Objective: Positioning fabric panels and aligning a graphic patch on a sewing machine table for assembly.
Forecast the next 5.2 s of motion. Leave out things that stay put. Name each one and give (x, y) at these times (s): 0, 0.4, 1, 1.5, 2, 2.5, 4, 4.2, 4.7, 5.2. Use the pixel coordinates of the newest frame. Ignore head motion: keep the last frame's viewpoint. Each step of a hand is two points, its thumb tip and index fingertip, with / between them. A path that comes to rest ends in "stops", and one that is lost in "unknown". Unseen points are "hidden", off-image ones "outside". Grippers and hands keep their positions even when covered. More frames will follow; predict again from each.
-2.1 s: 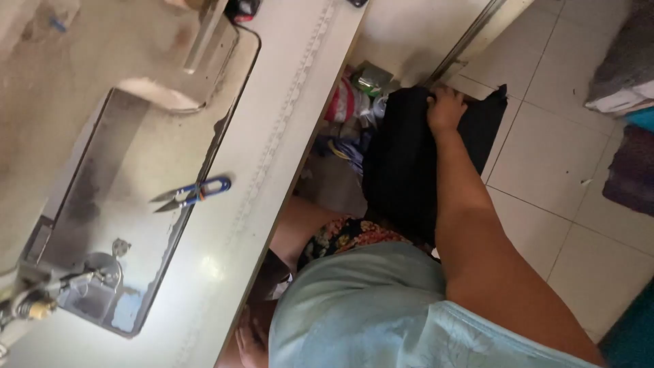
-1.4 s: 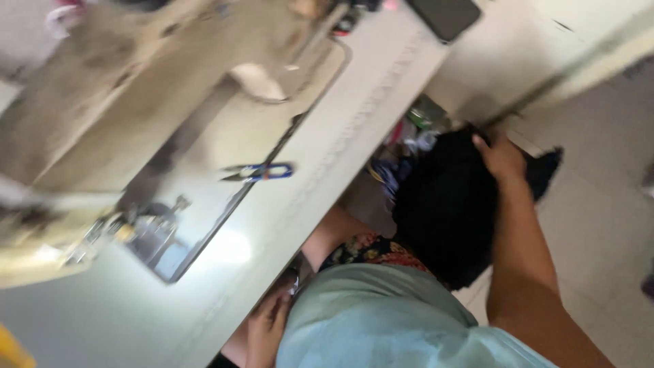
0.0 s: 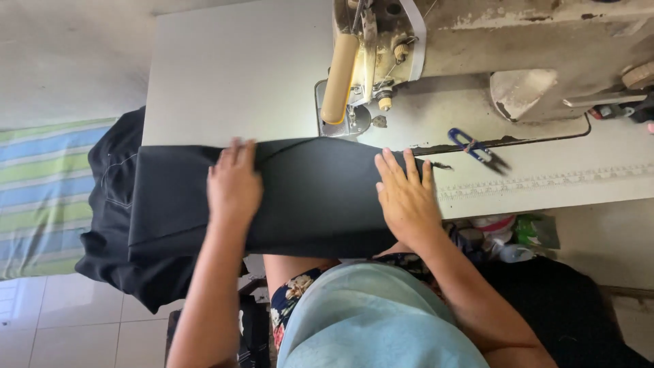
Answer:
black fabric panel: (296, 199) (276, 225) (301, 182) (302, 178) (303, 171) (299, 185) (290, 187) (286, 184) (270, 177) (284, 184)
left hand: (247, 177)/(244, 144) (141, 193)/(152, 184) (243, 136)/(237, 112) (219, 173)/(236, 141) (381, 246)/(398, 237) (422, 261)/(429, 250) (240, 143)/(230, 147) (236, 145)/(226, 150) (331, 186)/(340, 155) (243, 235)/(240, 221)
right hand: (389, 180)/(385, 157) (396, 164)/(379, 145) (391, 136)/(395, 109) (408, 138)/(408, 114) (444, 240)/(451, 264) (472, 243)/(473, 224) (436, 167)/(428, 149) (435, 164)/(430, 147) (374, 198)/(372, 168) (435, 212)/(437, 207)

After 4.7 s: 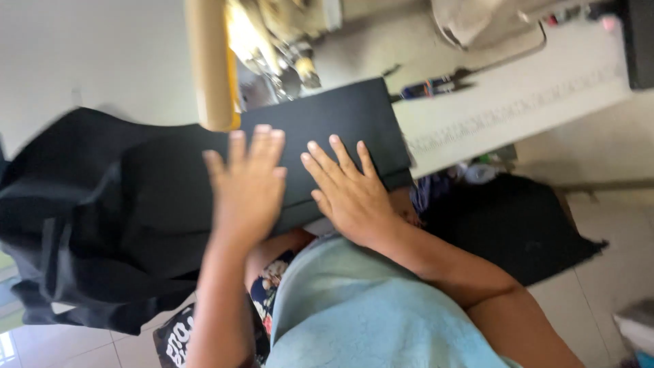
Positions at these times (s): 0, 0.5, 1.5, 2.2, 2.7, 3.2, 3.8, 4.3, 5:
black fabric panel: (194, 189) (215, 192) (155, 173) (187, 168) (151, 186) (148, 193) (141, 194) (136, 193) (125, 207)
pink tailor's chalk: (608, 22) (608, 22) (608, 22) hidden hidden (575, 61) (314, 170) (294, 169) (281, 185)
left hand: (274, 176)/(274, 137) (189, 259)/(179, 245) (50, 253)/(55, 261) (207, 194)/(206, 160) (226, 193)/(222, 159) (224, 193)/(220, 159) (222, 194)/(218, 162) (202, 202)/(219, 192) (196, 211)/(220, 208)
right hand: (325, 178)/(313, 145) (394, 176)/(395, 172) (367, 147)/(356, 152) (615, 35)/(618, 33) unknown

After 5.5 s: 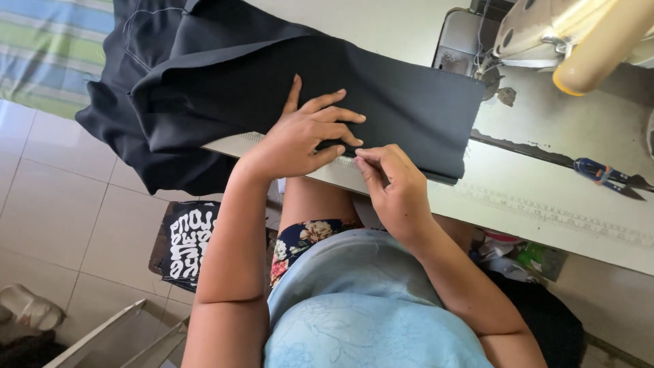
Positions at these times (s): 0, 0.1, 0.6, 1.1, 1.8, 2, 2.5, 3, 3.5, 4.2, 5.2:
black fabric panel: (286, 87) (285, 87) (285, 85) (337, 119) (354, 152) (355, 147) (145, 182) (312, 107) (350, 141) (350, 130) (354, 126)
pink tailor's chalk: (359, 155) (357, 152) hidden hidden outside stops
left hand: (345, 149)/(353, 148) (345, 149)/(353, 148) (346, 149)/(357, 146) (430, 175)/(443, 163) (299, 84)/(291, 47) (274, 72)/(265, 64) (68, 347)/outside (435, 87)/(438, 58) (463, 168)/(469, 123) (458, 168)/(469, 119) (462, 158)/(474, 108)
right hand: (363, 158)/(359, 153) (357, 156)/(357, 151) (371, 162)/(374, 168) outside (495, 120)/(488, 101) (489, 119)/(488, 81) outside (369, 187)/(371, 149) (464, 77)/(477, 78) (503, 65)/(506, 75) (489, 86)/(484, 81)

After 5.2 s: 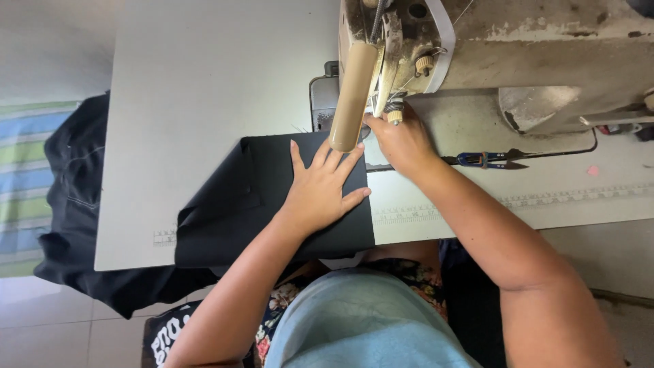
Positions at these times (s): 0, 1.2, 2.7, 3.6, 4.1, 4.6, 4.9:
black fabric panel: (268, 199) (256, 186) (256, 155) (244, 157) (240, 139) (246, 125) (233, 117)
left hand: (368, 191)/(361, 147) (338, 209)/(339, 172) (350, 203)/(359, 175) (348, 189)/(350, 159) (330, 146)/(344, 127) (326, 105)/(345, 91) (317, 100)/(329, 76)
right hand: (372, 123)/(368, 120) (364, 238)/(358, 226) (377, 220)/(371, 210) (373, 184)/(369, 179) (369, 180)/(373, 185) (429, 176)/(410, 163) (493, 170)/(494, 152)

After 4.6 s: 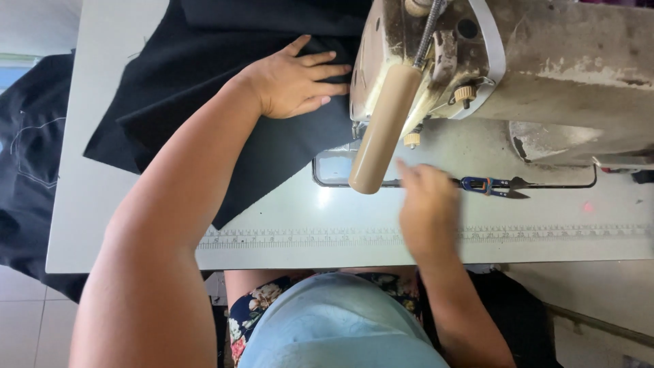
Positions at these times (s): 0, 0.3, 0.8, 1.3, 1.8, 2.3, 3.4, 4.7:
black fabric panel: (235, 112) (221, 101) (211, 105) (208, 121) (213, 160) (202, 170) (190, 212) (251, 228)
blue thread snips: (492, 187) (485, 184) (482, 178) (452, 188) (354, 140) (549, 202) stops
left hand: (327, 101)/(349, 88) (317, 93)/(333, 69) (301, 107)/(307, 78) (295, 115)/(286, 89) (300, 159)/(278, 139) (49, 260)/(82, 246) outside (250, 203)/(257, 167)
right hand: (427, 191)/(410, 175) (492, 191)/(495, 173) (483, 187)/(497, 180) (466, 209)/(467, 192) (348, 149)/(367, 153) (322, 180)/(313, 157) (366, 211)/(359, 205) (360, 204)/(345, 178)

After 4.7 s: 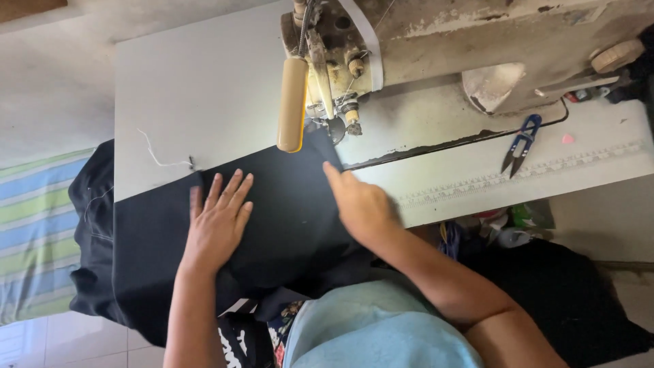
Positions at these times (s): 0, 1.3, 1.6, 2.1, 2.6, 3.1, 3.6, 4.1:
black fabric panel: (261, 225) (327, 193) (324, 190) (318, 176) (320, 171) (316, 163) (307, 156) (300, 153)
left hand: (255, 205)/(256, 176) (342, 188)/(338, 161) (333, 207)/(343, 185) (325, 174)/(336, 157) (338, 209)/(346, 183) (330, 190)/(341, 170) (333, 182)/(342, 168) (325, 187)/(342, 174)
right hand: (349, 186)/(330, 167) (489, 144)/(469, 124) (482, 141)/(463, 119) (474, 87)/(456, 75) (393, 182)/(393, 153) (387, 153)/(386, 125) (373, 157)/(370, 124) (372, 175)/(370, 145)

